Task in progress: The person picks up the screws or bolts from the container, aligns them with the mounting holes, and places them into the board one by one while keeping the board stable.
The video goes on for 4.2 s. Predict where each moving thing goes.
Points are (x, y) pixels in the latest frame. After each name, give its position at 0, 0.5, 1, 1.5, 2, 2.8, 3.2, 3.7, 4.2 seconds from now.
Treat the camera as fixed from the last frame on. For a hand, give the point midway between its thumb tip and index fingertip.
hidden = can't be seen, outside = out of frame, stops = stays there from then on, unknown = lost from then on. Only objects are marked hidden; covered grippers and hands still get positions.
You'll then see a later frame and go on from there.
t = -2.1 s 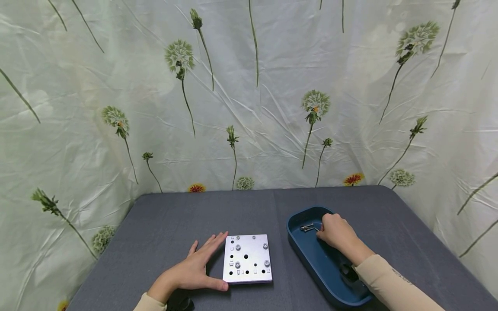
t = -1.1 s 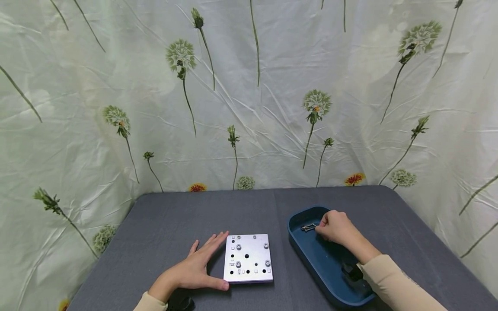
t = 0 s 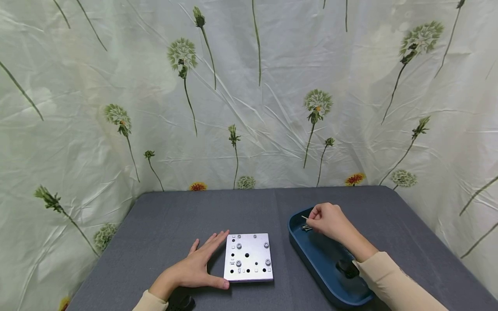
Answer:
small silver screw: (304, 218) (294, 219) (280, 220) (266, 221) (257, 223) (246, 230) (241, 235) (237, 238) (235, 238)
right hand: (308, 225) (298, 225) (284, 226) (271, 227) (261, 229) (250, 235) (245, 237) (239, 241) (236, 241)

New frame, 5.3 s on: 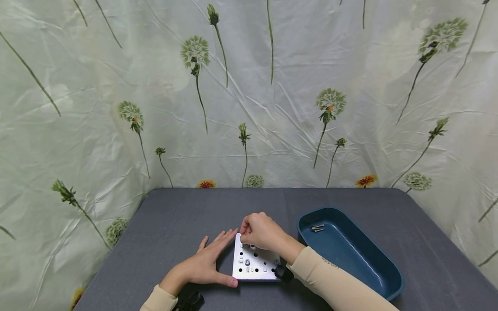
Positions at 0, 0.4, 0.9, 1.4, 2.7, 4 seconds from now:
right hand: (241, 240) (242, 239) (248, 237) (255, 233) (273, 227) (299, 224)

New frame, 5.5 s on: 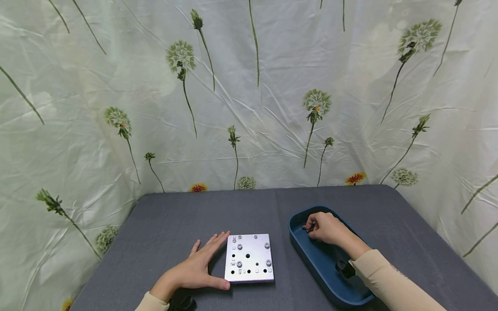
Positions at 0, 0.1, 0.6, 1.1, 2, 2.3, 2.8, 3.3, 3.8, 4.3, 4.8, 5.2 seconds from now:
right hand: (307, 235) (307, 235) (307, 236) (308, 237) (306, 238) (305, 238) (304, 235) (303, 230) (301, 225) (297, 223) (292, 222) (288, 222)

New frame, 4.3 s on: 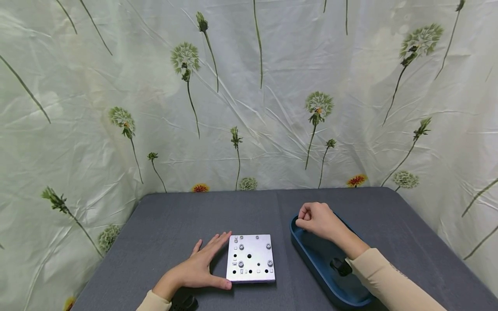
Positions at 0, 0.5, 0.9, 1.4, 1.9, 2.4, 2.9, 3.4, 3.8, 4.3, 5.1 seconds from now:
small silver screw: hidden hidden hidden hidden hidden hidden hidden (248, 243) (239, 248) (236, 252) (235, 254)
right hand: (299, 223) (294, 223) (289, 223) (283, 222) (281, 222) (270, 224) (257, 229) (244, 239) (237, 244) (233, 249) (233, 254)

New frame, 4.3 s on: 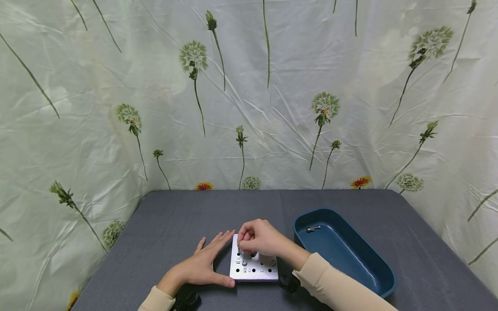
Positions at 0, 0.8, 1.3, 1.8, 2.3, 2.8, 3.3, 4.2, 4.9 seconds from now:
right hand: (237, 247) (237, 252) (237, 253) (237, 253) (240, 251) (247, 242) (259, 235) (284, 224) (297, 222)

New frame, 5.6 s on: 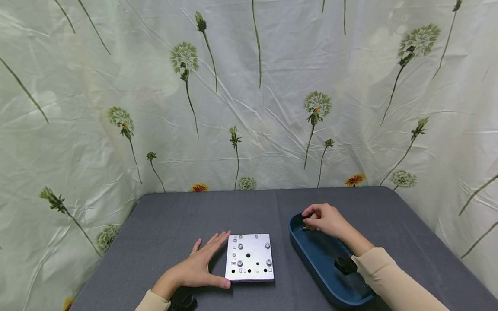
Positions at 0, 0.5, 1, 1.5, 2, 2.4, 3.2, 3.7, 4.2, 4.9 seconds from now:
right hand: (302, 222) (307, 224) (311, 228) (312, 229) (314, 234) (314, 235) (314, 237) (313, 234) (311, 232) (309, 229)

